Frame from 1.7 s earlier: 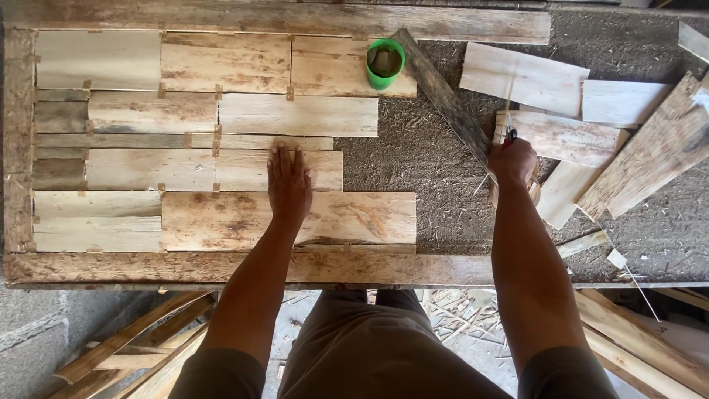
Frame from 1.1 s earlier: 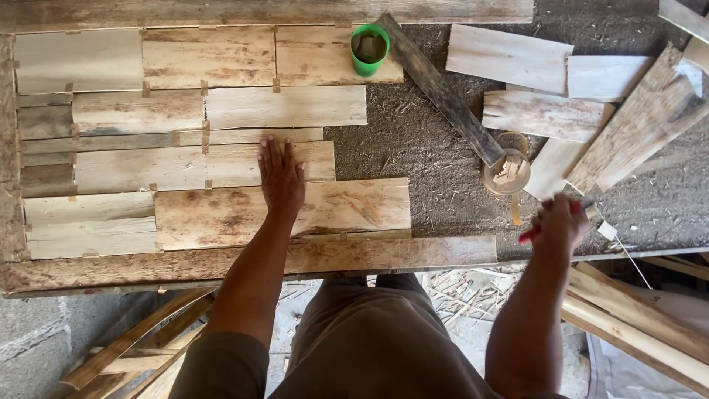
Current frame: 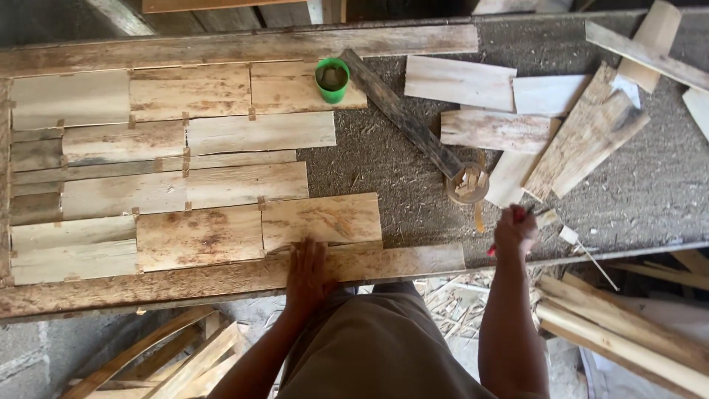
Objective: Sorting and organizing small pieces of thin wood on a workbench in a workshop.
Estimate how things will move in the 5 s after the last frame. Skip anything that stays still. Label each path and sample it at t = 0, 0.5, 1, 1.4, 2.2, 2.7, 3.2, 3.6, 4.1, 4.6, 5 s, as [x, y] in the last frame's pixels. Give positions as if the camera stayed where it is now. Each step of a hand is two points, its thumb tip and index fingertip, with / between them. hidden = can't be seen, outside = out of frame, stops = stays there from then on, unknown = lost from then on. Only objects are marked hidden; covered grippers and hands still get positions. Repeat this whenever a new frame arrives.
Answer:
red utility knife: [514, 227] [486, 101] [471, 69] [466, 71] [468, 67] [472, 104] [455, 189] [460, 174] [458, 171] [491, 182] [521, 163]
brown tape roll with tape scraps: [468, 184] [468, 184] [468, 184] [468, 184] [468, 184] [468, 184] [468, 184] [449, 182] [449, 180] [480, 186] [500, 165]
left hand: [338, 274]/[322, 244] [348, 270]/[317, 251] [348, 266]/[312, 257] [347, 262]/[312, 256] [355, 261]/[316, 254] [354, 264]/[317, 251] [355, 271]/[327, 253] [356, 276]/[328, 256] stops
right hand: [507, 210]/[512, 209] [477, 84]/[482, 78] [464, 51]/[469, 49] [459, 52]/[464, 48] [458, 52]/[460, 46] [464, 93]/[463, 83] [441, 208]/[448, 187] [434, 203]/[477, 154] [436, 196]/[474, 155] [465, 202]/[512, 172] [483, 182]/[536, 151]

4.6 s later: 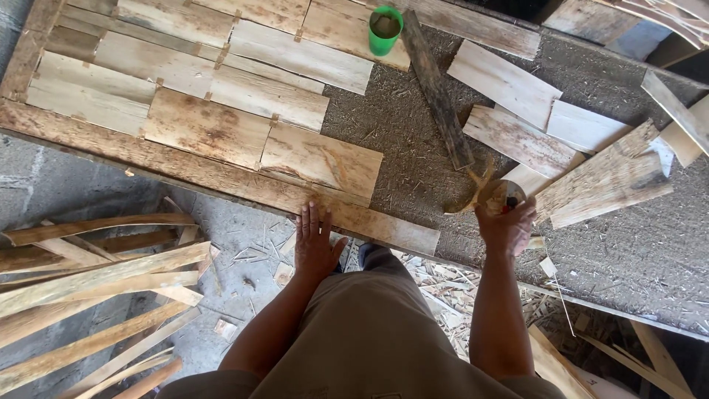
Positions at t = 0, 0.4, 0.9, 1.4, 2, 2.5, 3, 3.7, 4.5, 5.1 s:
red utility knife: [511, 201] [551, 190] [571, 133] [306, 102] [274, 136] [442, 130] [457, 137] [449, 178] [520, 156] [576, 176]
brown tape roll with tape scraps: [500, 199] [531, 183] [542, 122] [293, 98] [268, 132] stops
long dark wood strip: [436, 91] [436, 91] [436, 91] [436, 91] [436, 91] [424, 83] [434, 88] [377, 140] [359, 156] [366, 155]
pinkish stained veneer piece: [520, 141] [520, 141] [520, 141] [520, 141] [520, 141] [520, 141] [520, 141] [520, 141] [540, 136] [572, 153]
cream veneer piece: [528, 181] [528, 181] [528, 181] [528, 181] [528, 181] [528, 181] [528, 181] [528, 181] [518, 192] [565, 214]
long tan veneer plank: [595, 170] [595, 170] [595, 170] [595, 170] [595, 170] [595, 170] [595, 170] [595, 170] [595, 170] [645, 173]
tan veneer plank with gray patch: [613, 197] [613, 197] [613, 197] [613, 197] [613, 197] [613, 197] [613, 197] [613, 197] [613, 197] [663, 184]
left hand: [347, 238]/[327, 208] [348, 239]/[328, 208] [351, 243]/[330, 210] [357, 244]/[331, 209] [353, 240]/[327, 207] [353, 248]/[329, 212] [354, 243]/[328, 209] [375, 180]/[368, 170] [360, 153]/[359, 153] [368, 153]/[368, 152]
right hand: [478, 211]/[536, 199] [506, 195]/[571, 184] [516, 146]/[587, 114] [288, 128]/[311, 69] [271, 159]/[279, 108] [423, 146]/[451, 129] [441, 150]/[466, 140] [438, 186]/[443, 165] [511, 162]/[529, 139] [567, 171]/[582, 168]

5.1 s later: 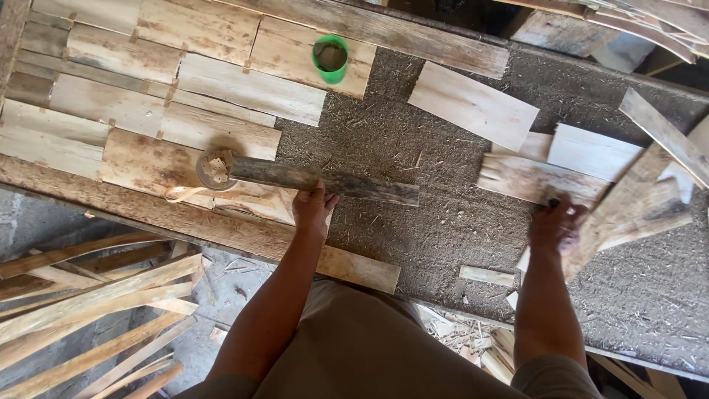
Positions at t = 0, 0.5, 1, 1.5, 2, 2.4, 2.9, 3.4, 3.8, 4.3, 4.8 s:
red utility knife: [553, 202] [496, 142] [504, 142] [538, 181] [417, 231] [420, 218] [426, 209] [444, 190] [442, 180] [441, 179] [438, 165]
long dark wood strip: [323, 182] [333, 172] [336, 166] [311, 179] [323, 169] [329, 169] [340, 153] [355, 150] [347, 147] [346, 144] [343, 142]
wide whitish veneer piece: [473, 105] [463, 104] [465, 114] [501, 148] stops
pinkish stained veneer piece: [542, 183] [525, 215] stops
short bluish-white veneer piece: [592, 152] [592, 152] [592, 152] [607, 174] stops
long tan veneer plank: [626, 205] [595, 213] stops
tan veneer plank with gray patch: [646, 218] [635, 235] stops
left hand: [321, 182]/[322, 180] [326, 175]/[326, 175] [330, 169]/[330, 170] [289, 153]/[313, 142] [300, 156]/[314, 145] [305, 159]/[321, 150] [305, 156]/[321, 160] [280, 155]/[270, 137] [290, 154]/[277, 131] stops
right hand: [543, 196]/[561, 193] [481, 157]/[510, 117] [486, 168]/[517, 112] [509, 200]/[555, 157] [407, 224]/[398, 217] [407, 203]/[408, 200] [410, 195]/[414, 193] [430, 175]/[433, 173] [425, 168]/[430, 166] [423, 166]/[429, 166] [421, 161]/[434, 159]

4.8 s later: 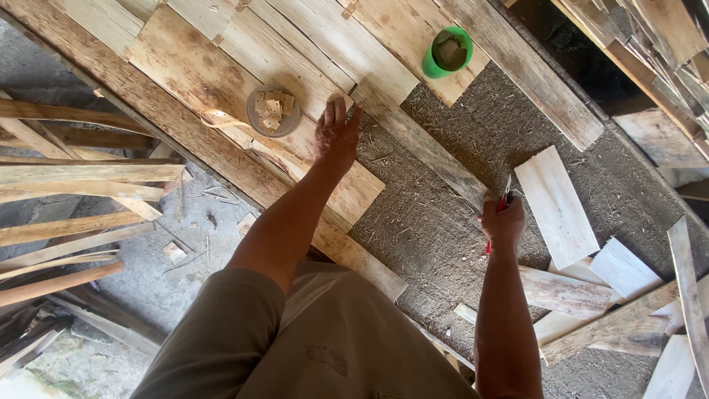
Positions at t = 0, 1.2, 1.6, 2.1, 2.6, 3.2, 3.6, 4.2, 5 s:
red utility knife: [501, 211] [372, 109] [367, 105] [366, 105] [367, 104] [368, 103] [376, 102] [412, 99] [496, 138]
long dark wood strip: [421, 146] [429, 153] [427, 150] [427, 150] [428, 149] [428, 148] [433, 152] [460, 163] [455, 198]
left hand: [361, 133]/[360, 102] [361, 139]/[356, 107] [360, 138]/[358, 108] [364, 138]/[356, 107] [366, 138]/[359, 106] [366, 140]/[358, 107] [365, 136]/[361, 129] [438, 162]/[433, 145] [459, 175]/[454, 172]
right hand: [486, 199]/[499, 202] [381, 115]/[377, 106] [381, 110]/[377, 101] [384, 116]/[376, 102] [386, 116]/[377, 100] [383, 111]/[377, 97] [392, 116]/[384, 101] [421, 112]/[422, 93] [495, 150]/[502, 134]

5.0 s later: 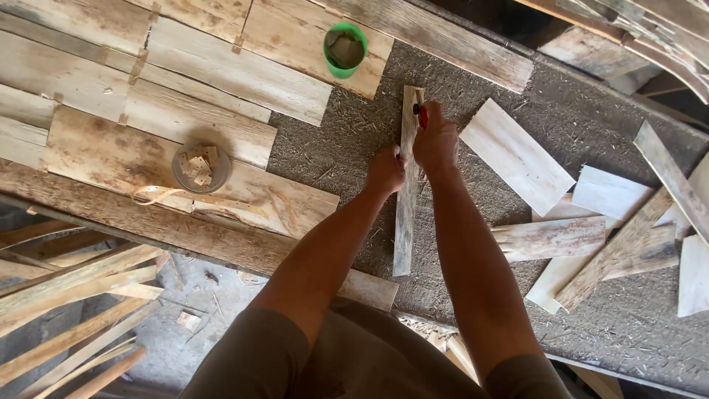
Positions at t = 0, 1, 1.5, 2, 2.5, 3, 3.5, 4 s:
red utility knife: [421, 113] [418, 105] [414, 102] [414, 105] [414, 110] [414, 114] [413, 122] [413, 135]
left hand: [405, 159]/[400, 158] [401, 224]/[405, 169] [395, 231]/[404, 167] stops
right hand: [425, 125]/[424, 107] [424, 117]/[422, 101] [426, 116]/[419, 98] [425, 116]/[419, 102] [424, 121]/[418, 107] [421, 128]/[416, 111] [423, 136]/[416, 120] [423, 149]/[416, 132]

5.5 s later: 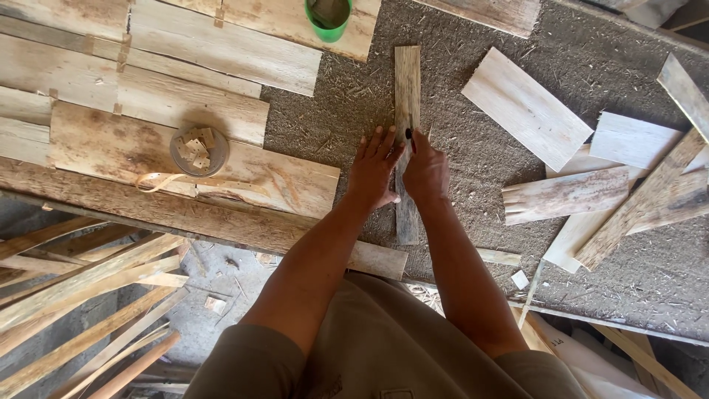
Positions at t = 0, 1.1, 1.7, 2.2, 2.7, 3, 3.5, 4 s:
red utility knife: [410, 135] [421, 93] [421, 106] [421, 121] [420, 143] [421, 153] [421, 172] [418, 186]
long dark wood strip: [407, 146] [416, 102] [417, 102] [419, 103] [421, 105] [422, 110] [422, 116] [421, 117]
right hand: [421, 150]/[414, 134] [430, 109]/[425, 93] [431, 123]/[427, 100] [429, 137]/[424, 120] [429, 159]/[424, 142] [430, 168]/[426, 151] [427, 187]/[425, 169] [426, 201]/[424, 184]

